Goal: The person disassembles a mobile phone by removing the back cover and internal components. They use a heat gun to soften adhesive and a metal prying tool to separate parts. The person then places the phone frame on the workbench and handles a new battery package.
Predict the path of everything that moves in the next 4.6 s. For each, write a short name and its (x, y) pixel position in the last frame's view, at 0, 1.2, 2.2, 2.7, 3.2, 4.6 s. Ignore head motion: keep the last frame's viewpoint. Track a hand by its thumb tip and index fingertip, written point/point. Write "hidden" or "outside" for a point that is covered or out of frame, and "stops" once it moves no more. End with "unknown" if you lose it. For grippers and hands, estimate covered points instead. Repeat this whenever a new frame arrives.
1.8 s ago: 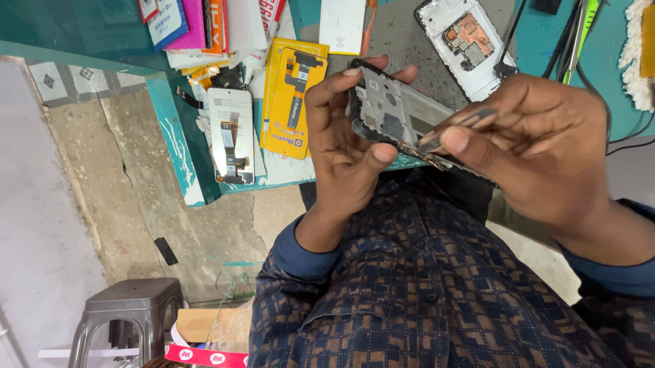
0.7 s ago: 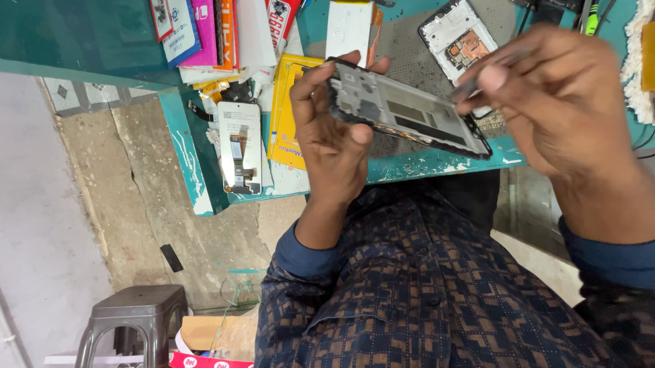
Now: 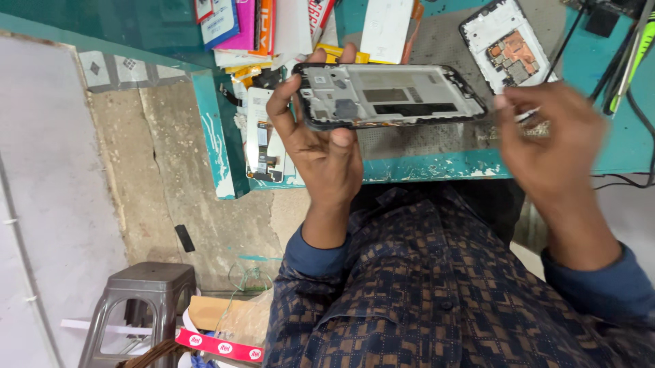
grey phone frame with black rim: (389, 96) (400, 108) (408, 117) (412, 117) (411, 112) (391, 97)
small metal blade: (526, 116) hidden hidden hidden hidden (450, 112)
left hand: (345, 138)/(301, 86) (385, 157)/(329, 102) (402, 172)/(344, 114) (408, 171)/(350, 115) (397, 153)/(344, 100) (332, 115)/(297, 95)
right hand: (498, 101)/(508, 102) (422, 162)/(435, 142) (421, 157)/(433, 145) (421, 156)/(436, 142) (451, 140)/(451, 121) (457, 118)/(462, 118)

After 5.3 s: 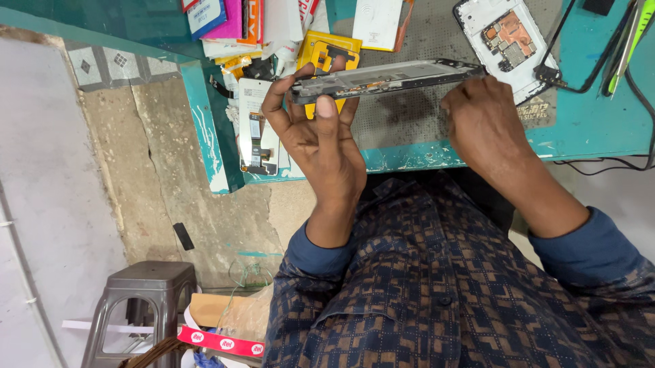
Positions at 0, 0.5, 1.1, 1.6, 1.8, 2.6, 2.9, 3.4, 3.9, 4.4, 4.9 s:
grey phone frame with black rim: (387, 81) (401, 79) (408, 86) (406, 81) (405, 81) (401, 79) (388, 83) (398, 84) stops
small metal blade: (444, 121) (440, 146) (402, 129) (398, 125) (395, 126) (395, 122) (401, 126) (398, 129) (395, 131) (398, 126) (415, 119)
left hand: (327, 100)/(291, 81) (354, 103)/(310, 88) (371, 118)/(315, 102) (369, 116)/(311, 102) (364, 116)/(309, 101) (365, 113)/(308, 102) (367, 124)/(304, 110) (366, 122)/(308, 105) (368, 120)/(311, 104) (373, 120)/(316, 104) (365, 113)/(309, 100)
right hand: (459, 115)/(448, 104) (439, 192)/(444, 189) (430, 187)/(417, 167) (411, 176)/(409, 157) (408, 179)/(406, 159) (413, 177)/(411, 153) (416, 181)/(413, 153) (423, 177)/(413, 160) (418, 181)/(410, 164) (420, 168)/(414, 156) (432, 165)/(433, 157)

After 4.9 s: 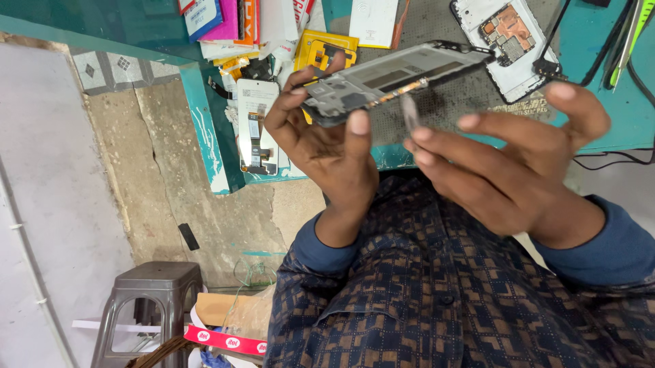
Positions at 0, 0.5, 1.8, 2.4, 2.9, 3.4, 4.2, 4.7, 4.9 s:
grey phone frame with black rim: (394, 80) (374, 77) (408, 102) (412, 105) (412, 111) (415, 109) (414, 117) stops
small metal blade: (410, 117) (438, 103) hidden hidden (437, 91) stops
left hand: (360, 112)/(304, 99) (332, 97)/(289, 84) (398, 114)/(354, 75) (389, 111)/(355, 78) (387, 113)/(362, 88) (391, 116)/(369, 99) (393, 130)/(377, 99) stops
right hand: (429, 163)/(429, 154) (434, 122)/(448, 117) (425, 112)/(424, 108) (433, 128)/(430, 107) (420, 128)/(426, 112) (429, 121)/(427, 113) (424, 129)/(431, 120) stops

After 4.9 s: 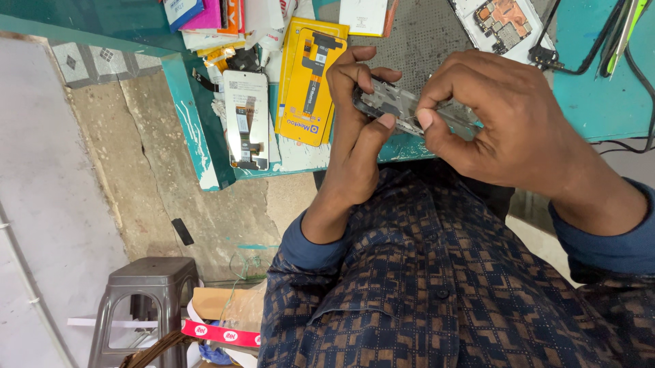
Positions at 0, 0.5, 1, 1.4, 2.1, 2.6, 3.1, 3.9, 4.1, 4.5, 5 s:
grey phone frame with black rim: (409, 109) (410, 110) (410, 110) (408, 113) (408, 105) (407, 105) (392, 92) (396, 78) (396, 90) (387, 127) (383, 138)
left hand: (388, 125)/(372, 90) (388, 125)/(373, 85) (388, 128)/(374, 89) (386, 131)/(371, 89) (385, 127)/(359, 92) (382, 125)/(357, 83) (346, 108)/(321, 82) (343, 101)/(322, 70) (334, 117)/(318, 79) (267, 71)/(329, 83) (241, 76)/(347, 90)
right hand: (419, 124)/(429, 112) (419, 118)/(429, 106) (419, 118)/(429, 106) (420, 117)/(420, 100) (410, 131)/(417, 116) (398, 159)/(419, 142) (476, 133)/(479, 132) (520, 97)/(532, 95) (524, 107)/(524, 118) (488, 145)/(492, 136) (483, 139)/(487, 127)

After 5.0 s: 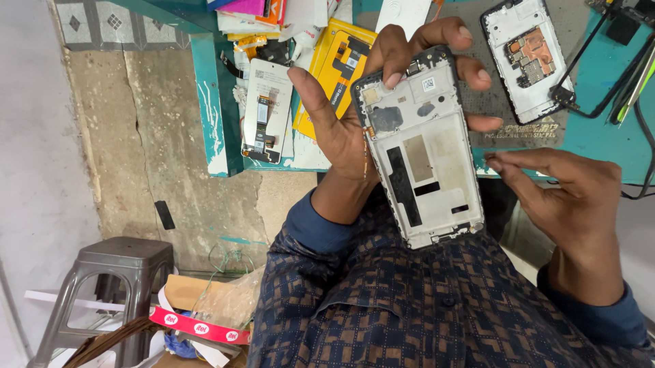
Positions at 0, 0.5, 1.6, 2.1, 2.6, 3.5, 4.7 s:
grey phone frame with black rim: (418, 149) (422, 144) (412, 93) (423, 139) (375, 151) (384, 157) (395, 163)
dark brown bottle with yellow label: hidden hidden hidden hidden (567, 0) (465, 48) (465, 48)
left hand: (287, 67)/(389, 97) (287, 63)/(395, 90) (418, 137)/(444, 66) (411, 190)/(459, 115) (370, 200)/(407, 130) (374, 197)/(412, 140) (385, 205)/(422, 147)
right hand: (498, 164)/(503, 154) (492, 180)/(487, 154) unknown

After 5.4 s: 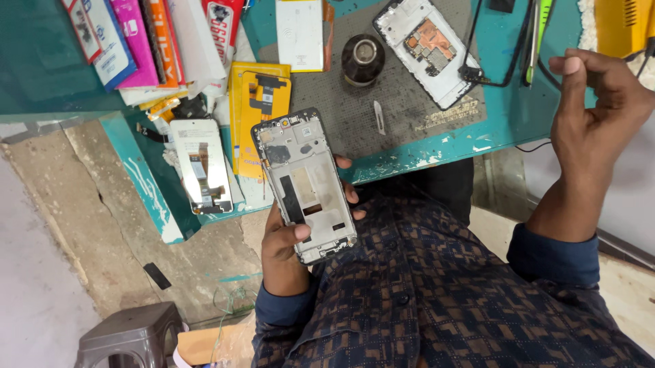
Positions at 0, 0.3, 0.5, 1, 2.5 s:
grey phone frame with black rim: (305, 186) (351, 191) (371, 188) (366, 181) (350, 130)
left hand: (308, 230)/(327, 158) (343, 232)/(363, 165) (362, 227)/(379, 164) (363, 209)/(372, 153) (361, 162)/(315, 123)
right hand: (568, 71)/(567, 69) (468, 72)/(479, 65) (421, 92)/(441, 66) (420, 129)/(429, 115) (421, 133)/(430, 123)

